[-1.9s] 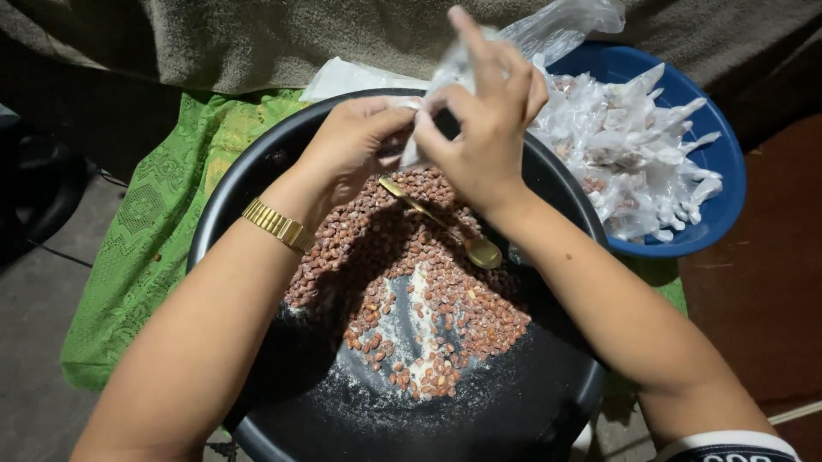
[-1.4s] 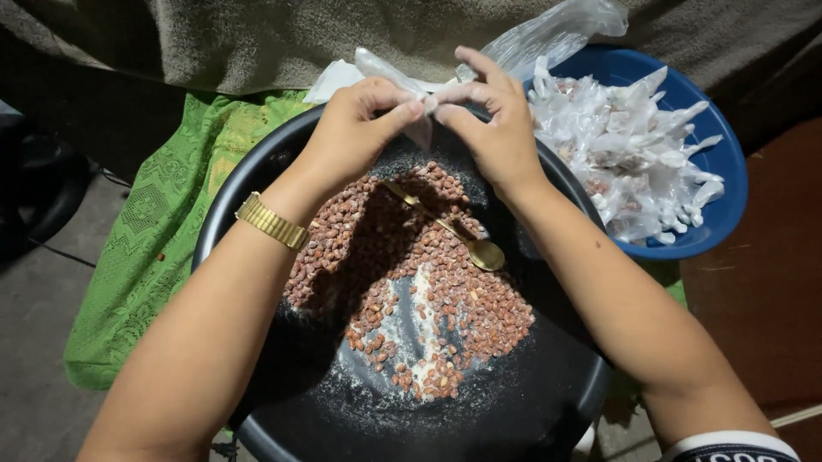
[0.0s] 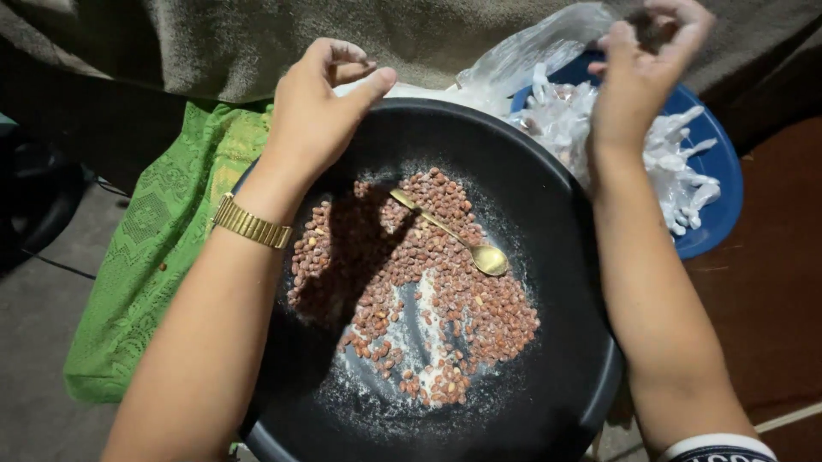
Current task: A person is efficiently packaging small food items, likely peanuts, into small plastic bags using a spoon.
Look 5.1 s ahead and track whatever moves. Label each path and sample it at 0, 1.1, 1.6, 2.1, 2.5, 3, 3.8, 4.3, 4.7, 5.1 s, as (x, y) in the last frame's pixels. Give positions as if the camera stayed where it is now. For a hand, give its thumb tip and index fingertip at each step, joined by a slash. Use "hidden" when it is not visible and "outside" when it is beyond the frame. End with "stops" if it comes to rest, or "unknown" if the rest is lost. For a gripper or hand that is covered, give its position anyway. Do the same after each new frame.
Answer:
gold long-handled spoon: (453, 235) (453, 235) (453, 235) (453, 235) (453, 235) (453, 235) (453, 235) (453, 235) (441, 225) (454, 149)
small clear plastic bag: hidden hidden hidden hidden (389, 69) (408, 12) (424, 129) (344, 148) (353, 145) (350, 133)
left hand: (390, 76)/(365, 63) (372, 148)/(350, 103) (375, 128)/(335, 86) (375, 125)/(328, 55) (377, 124)/(345, 76) (388, 111)/(361, 88) (409, 118)/(423, 114) outside/(279, 58) (396, 103)/(357, 133) (383, 78)/(335, 110)
right hand: (624, 24)/(655, 11) (402, 48)/(397, 34) (410, 101)/(406, 100) (407, 110)/(392, 114) (403, 49)/(400, 52) outside/(451, 8) (434, 108)/(435, 109) (420, 200)/(419, 206) (401, 207)/(404, 203) (458, 80)/(457, 86)

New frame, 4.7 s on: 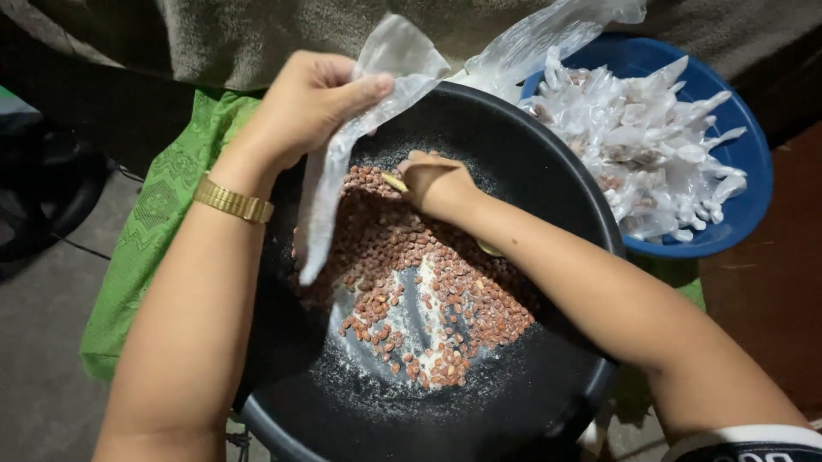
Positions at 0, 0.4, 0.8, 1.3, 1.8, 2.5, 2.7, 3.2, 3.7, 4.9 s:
gold long-handled spoon: (443, 213) (447, 131) (418, 149) (504, 65) (528, 50) (528, 37) (451, 119) (412, 152) hidden (409, 166)
small clear plastic bag: (349, 128) (346, 116) (347, 113) (353, 127) (357, 142) (368, 145) (373, 129) (396, 114) (415, 127) (406, 146)
left hand: (394, 84)/(353, 116) (380, 57)/(330, 91) (369, 45)/(320, 90) (387, 77)/(327, 110) (402, 96)/(334, 122) (408, 101)/(379, 132) (407, 94)/(390, 96) (430, 122)/(411, 73) (431, 151)/(431, 72) (420, 135)/(377, 165)
right hand: (406, 194)/(410, 190) (462, 60)/(461, 67) (435, 118)/(434, 120) (591, 11)/(563, 25) outside/(602, 5) outside (493, 29)/(498, 44) (448, 61)/(449, 58) (460, 59)/(468, 62) (437, 134)/(443, 141)

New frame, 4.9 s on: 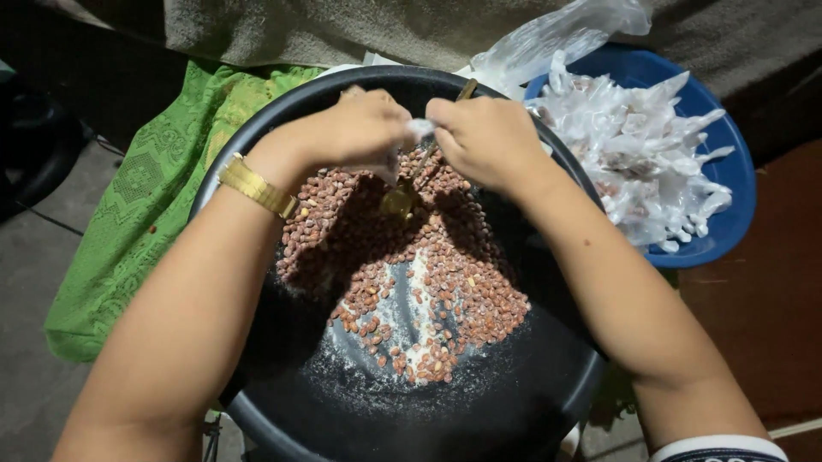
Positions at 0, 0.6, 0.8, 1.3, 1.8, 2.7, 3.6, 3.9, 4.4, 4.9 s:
small clear plastic bag: (411, 136) (450, 134) (427, 121) (432, 92) (438, 77) (435, 64) (501, 54) (441, 71) (486, 58) (595, 52)
left hand: (428, 125)/(382, 153) (442, 118)/(447, 112) (433, 101)/(431, 84) (431, 60)/(428, 85) (429, 88)/(436, 73) (433, 82)/(442, 77) (442, 123)/(423, 131) (464, 106)/(449, 104) (458, 95)/(458, 94) (417, 96)/(397, 47)
right hand: (443, 127)/(448, 134) (414, 124)/(395, 125) (439, 88)/(437, 65) (397, 94)/(439, 83) (438, 74)/(448, 78) (449, 79)/(450, 74) (547, 27)/(544, 19) (475, 58)/(466, 43) (535, 17)/(539, 15) (632, 20)/outside

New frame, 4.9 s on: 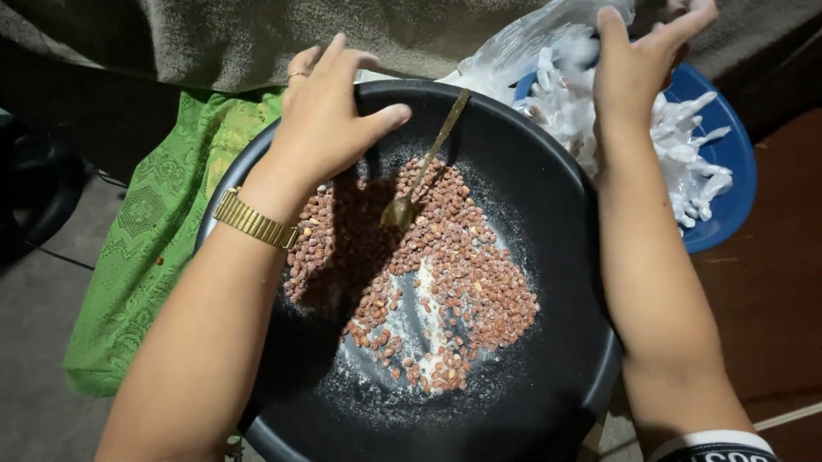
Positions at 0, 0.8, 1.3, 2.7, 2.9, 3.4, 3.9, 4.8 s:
small clear plastic bag: hidden hidden (389, 46) (353, 144) (342, 172) (359, 182) (372, 133) (356, 126)
flat empty plastic bag: hidden hidden (365, 74) (402, 96) stops
left hand: (404, 114)/(380, 67) (355, 138)/(344, 95) (371, 158)/(347, 94) (360, 76)/(361, 28) (369, 60)/(366, 25) (390, 96)/(378, 62) (397, 95)/(396, 101) (393, 101)/(366, 116)
right hand: (613, 16)/outside (394, 81)/(384, 83) (409, 42)/(414, 44) (370, 237)/(337, 218) (392, 256)/(349, 257) (390, 120)/(396, 124) (450, 99)/(444, 105) (462, 84)/(450, 111)

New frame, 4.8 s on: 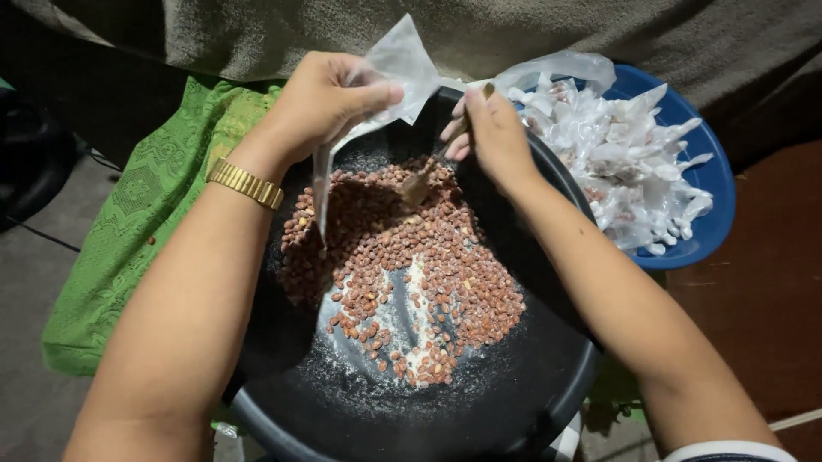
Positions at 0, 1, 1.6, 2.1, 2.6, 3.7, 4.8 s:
gold long-handled spoon: (444, 146) (520, 82) (521, 88) (536, 75) (441, 157) (521, 90) (544, 89)
small clear plastic bag: (366, 118) (367, 133) (369, 144) (370, 155) (367, 155) (361, 170) (364, 166)
left hand: (404, 97)/(377, 109) (406, 97)/(396, 152) (413, 118)/(353, 140) (413, 123)/(400, 148) (409, 117)/(408, 141) (414, 137)/(346, 143) (406, 124)/(400, 143)
right hand: (469, 88)/(455, 114) (606, 47)/(572, 57) (599, 40)/(568, 56) (630, 37)/(605, 39) (452, 121)/(446, 130) (597, 45)/(572, 58) (640, 38)/(613, 41)

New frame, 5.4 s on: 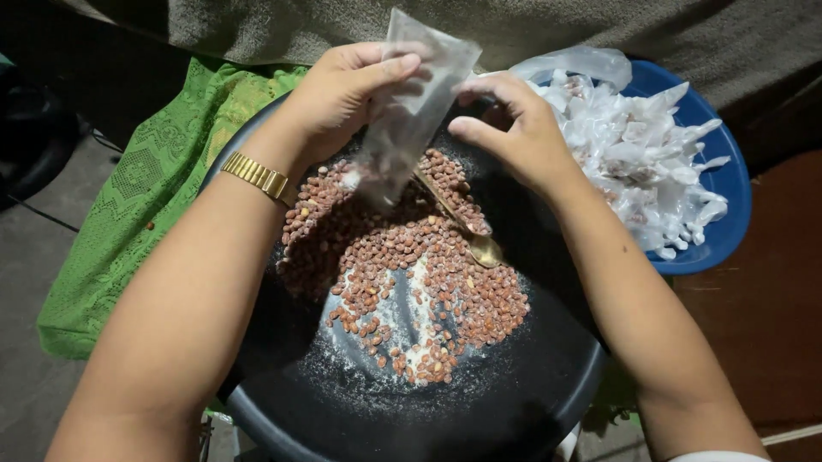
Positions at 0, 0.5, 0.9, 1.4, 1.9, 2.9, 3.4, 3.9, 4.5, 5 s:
small clear plastic bag: (408, 113) (474, 110) (440, 127) (443, 135) (443, 139) (450, 92) (444, 93) (449, 102) (444, 112) (612, 54)
left hand: (417, 68)/(430, 58) (467, 185)/(492, 173) (440, 139)/(423, 162) (448, 157)/(434, 161) (454, 125)/(448, 125) (452, 97)/(456, 106) (451, 96)/(458, 100) (453, 90)/(453, 100) (456, 138)/(440, 131) (402, 157)/(396, 136)
right hand: (452, 126)/(457, 95) (510, 67)/(500, 75) (494, 124)/(540, 32) (470, 133)/(478, 157) (446, 119)/(451, 118) (452, 97)/(458, 96) (466, 101)/(460, 93) (464, 97)/(460, 97) (543, 45)/(530, 48) (630, 46)/outside

